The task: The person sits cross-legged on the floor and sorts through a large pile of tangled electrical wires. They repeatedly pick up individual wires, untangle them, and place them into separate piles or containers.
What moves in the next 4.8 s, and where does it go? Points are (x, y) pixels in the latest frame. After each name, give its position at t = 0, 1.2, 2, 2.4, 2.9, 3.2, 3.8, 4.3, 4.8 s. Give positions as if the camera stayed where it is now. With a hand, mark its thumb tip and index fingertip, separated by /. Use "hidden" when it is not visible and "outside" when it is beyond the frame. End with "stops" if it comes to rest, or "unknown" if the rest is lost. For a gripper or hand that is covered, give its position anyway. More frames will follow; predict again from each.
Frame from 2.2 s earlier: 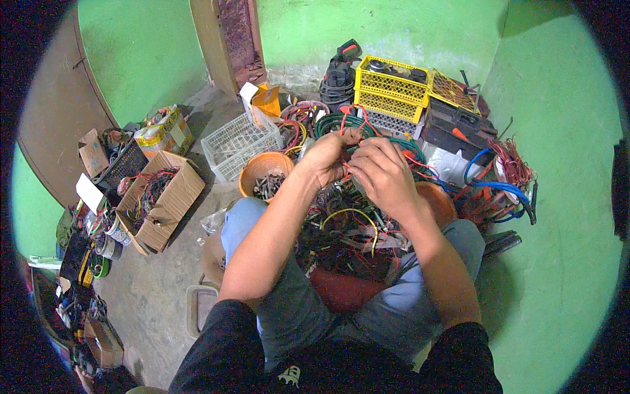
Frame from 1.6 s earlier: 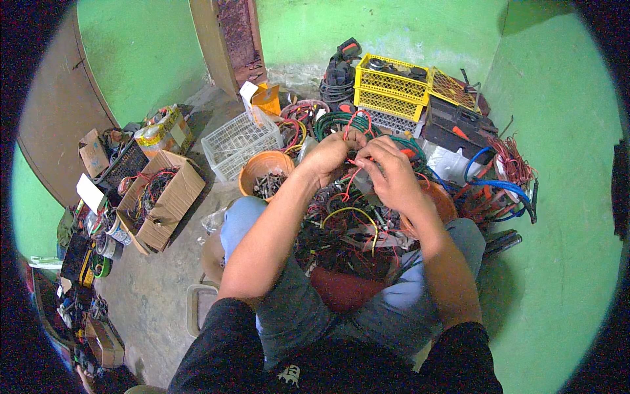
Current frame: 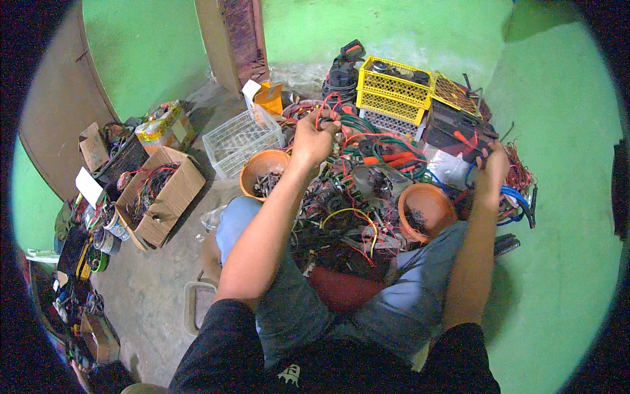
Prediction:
tangled red wire: (340, 118) (335, 114) (346, 123) (347, 128) (340, 122) (342, 124) (355, 131) (340, 112) (343, 123)
left hand: (338, 123)/(339, 117) (338, 121)/(340, 116) (349, 127)/(351, 121) (349, 128)/(352, 123) (340, 123)/(343, 117) (339, 123)/(342, 117) (356, 129)/(358, 124) (338, 106)/(341, 103) (341, 116)/(343, 112)
right hand: (495, 144)/(493, 139) (479, 126)/(478, 118) (508, 140)/(506, 140) (384, 144)/(390, 121) (462, 124)/(463, 124) (498, 141)/(495, 141) (369, 160)/(371, 145) (523, 170)/(526, 171) (428, 127)/(432, 114)

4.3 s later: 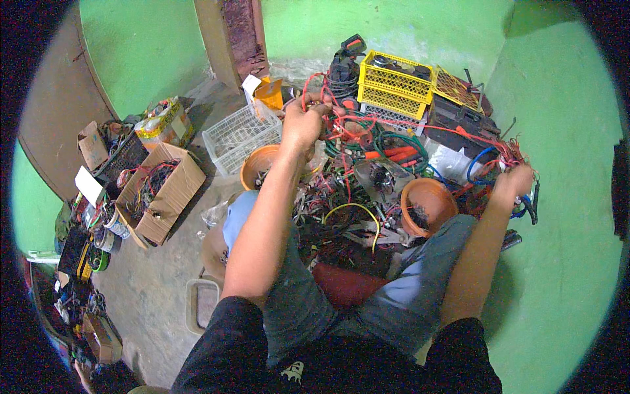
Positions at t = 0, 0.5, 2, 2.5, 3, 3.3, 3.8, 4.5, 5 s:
tangled red wire: (330, 108) (333, 120) (346, 134) (291, 107) (327, 119) (331, 126) (327, 125) (312, 119) (330, 129)
left hand: (328, 103)/(331, 100) (331, 113)/(333, 108) (341, 121)/(342, 117) (291, 107)/(294, 103) (318, 107)/(322, 105) (327, 112)/(331, 110) (323, 112)/(327, 107) (299, 105)/(300, 100) (309, 108)/(311, 104)
right hand: (514, 158)/(516, 160) (419, 120)/(422, 107) (360, 149)/(359, 144) (516, 156)/(512, 152) (421, 125)/(418, 123) (344, 158)/(355, 147) (372, 145)/(365, 155) (487, 131)/(489, 129) (358, 158)/(360, 157)

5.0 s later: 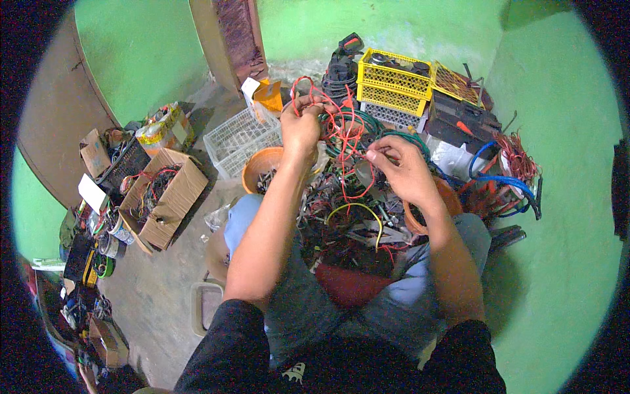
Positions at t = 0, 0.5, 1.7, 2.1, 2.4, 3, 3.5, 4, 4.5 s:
tangled red wire: (340, 126) (333, 114) (336, 113) (333, 115) (345, 122) (336, 110) (325, 107) (372, 139) (373, 140)
left hand: (319, 105)/(321, 101) (311, 103)/(314, 98) (331, 109)/(333, 101) (326, 108)/(327, 104) (341, 111)/(344, 104) (336, 107)/(336, 101) (331, 106)/(331, 100) (378, 134)/(377, 131) (381, 135)/(381, 136)
right hand: (368, 156)/(370, 155) (499, 127)/(494, 122) (481, 127)/(476, 122) (478, 126)/(483, 122) (356, 153)/(358, 162) (496, 133)/(491, 143) (500, 166)/(495, 168) (394, 152)/(389, 152) (412, 149)/(409, 149)

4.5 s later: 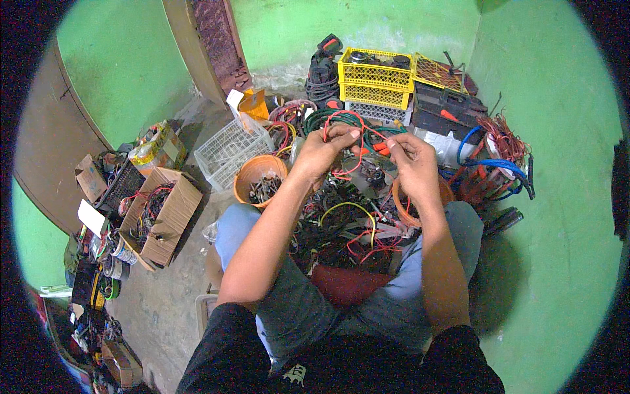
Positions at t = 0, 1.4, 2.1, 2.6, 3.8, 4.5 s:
tangled red wire: (350, 140) (360, 168) (368, 159) (360, 159) (363, 155) (362, 148)
left hand: (357, 134)/(358, 136) (364, 149)/(363, 146) (362, 129)/(361, 133) (357, 128)/(355, 131) (350, 125)/(353, 130) (366, 139)/(370, 141)
right hand: (390, 145)/(387, 144) (405, 136)/(406, 134) (379, 147)/(379, 148) (373, 153)/(373, 151) (384, 151)/(381, 151) (389, 144)/(389, 144)

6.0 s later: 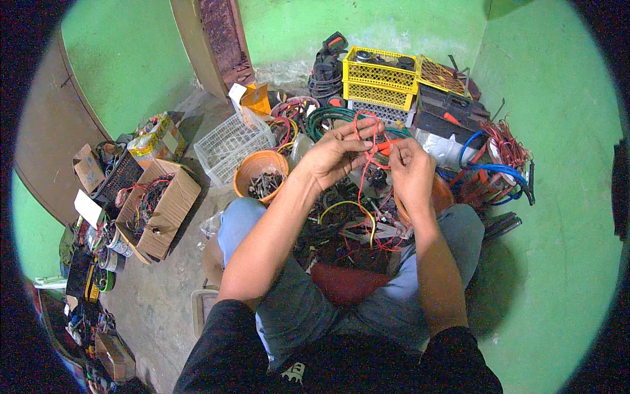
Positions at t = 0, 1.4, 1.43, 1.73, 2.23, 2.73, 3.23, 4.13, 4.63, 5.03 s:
tangled red wire: (370, 144) (360, 123) (359, 122) (349, 122) (346, 133) (362, 142) (358, 120) (351, 128) (319, 104) (273, 101)
left hand: (370, 146)/(375, 123) (330, 115)/(330, 104) (327, 113)/(327, 104) (310, 105)/(312, 99) (321, 106)/(321, 101) (344, 117)/(344, 109) (319, 105)/(320, 99) (323, 106)/(326, 100) (283, 93)/(286, 89) (229, 101)/(231, 97)
right hand: (394, 149)/(397, 149) (437, 135)/(426, 131) (435, 134)/(424, 129) (427, 140)/(426, 132) (372, 153)/(381, 141) (368, 157)/(357, 159) (398, 148)/(390, 148) (385, 142)/(387, 134) (410, 138)/(409, 137) (493, 132)/(492, 129)

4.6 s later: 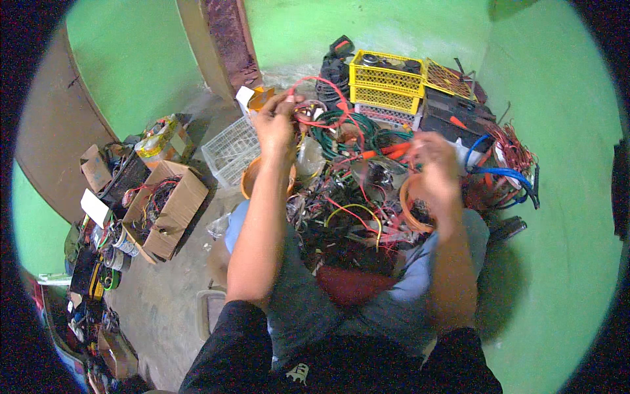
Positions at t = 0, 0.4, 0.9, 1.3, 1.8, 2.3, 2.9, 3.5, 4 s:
tangled red wire: (327, 108) (282, 104) (321, 128) (344, 138) (305, 105) (342, 123) (326, 113) (333, 110) (345, 122)
left hand: (291, 97)/(294, 93) (238, 104)/(240, 100) (294, 111)/(298, 105) (325, 113)/(329, 108) (268, 101)/(272, 96) (315, 106)/(320, 101) (293, 101)/(296, 96) (293, 101)/(296, 97) (320, 105)/(323, 101)
right hand: (416, 142)/(415, 141) (499, 136)/(498, 133) (347, 159)/(351, 135) (368, 157)/(366, 146) (498, 127)/(500, 123) (358, 157)/(357, 151) (449, 122)/(458, 110) (471, 119)/(469, 113) (377, 143)/(386, 115)

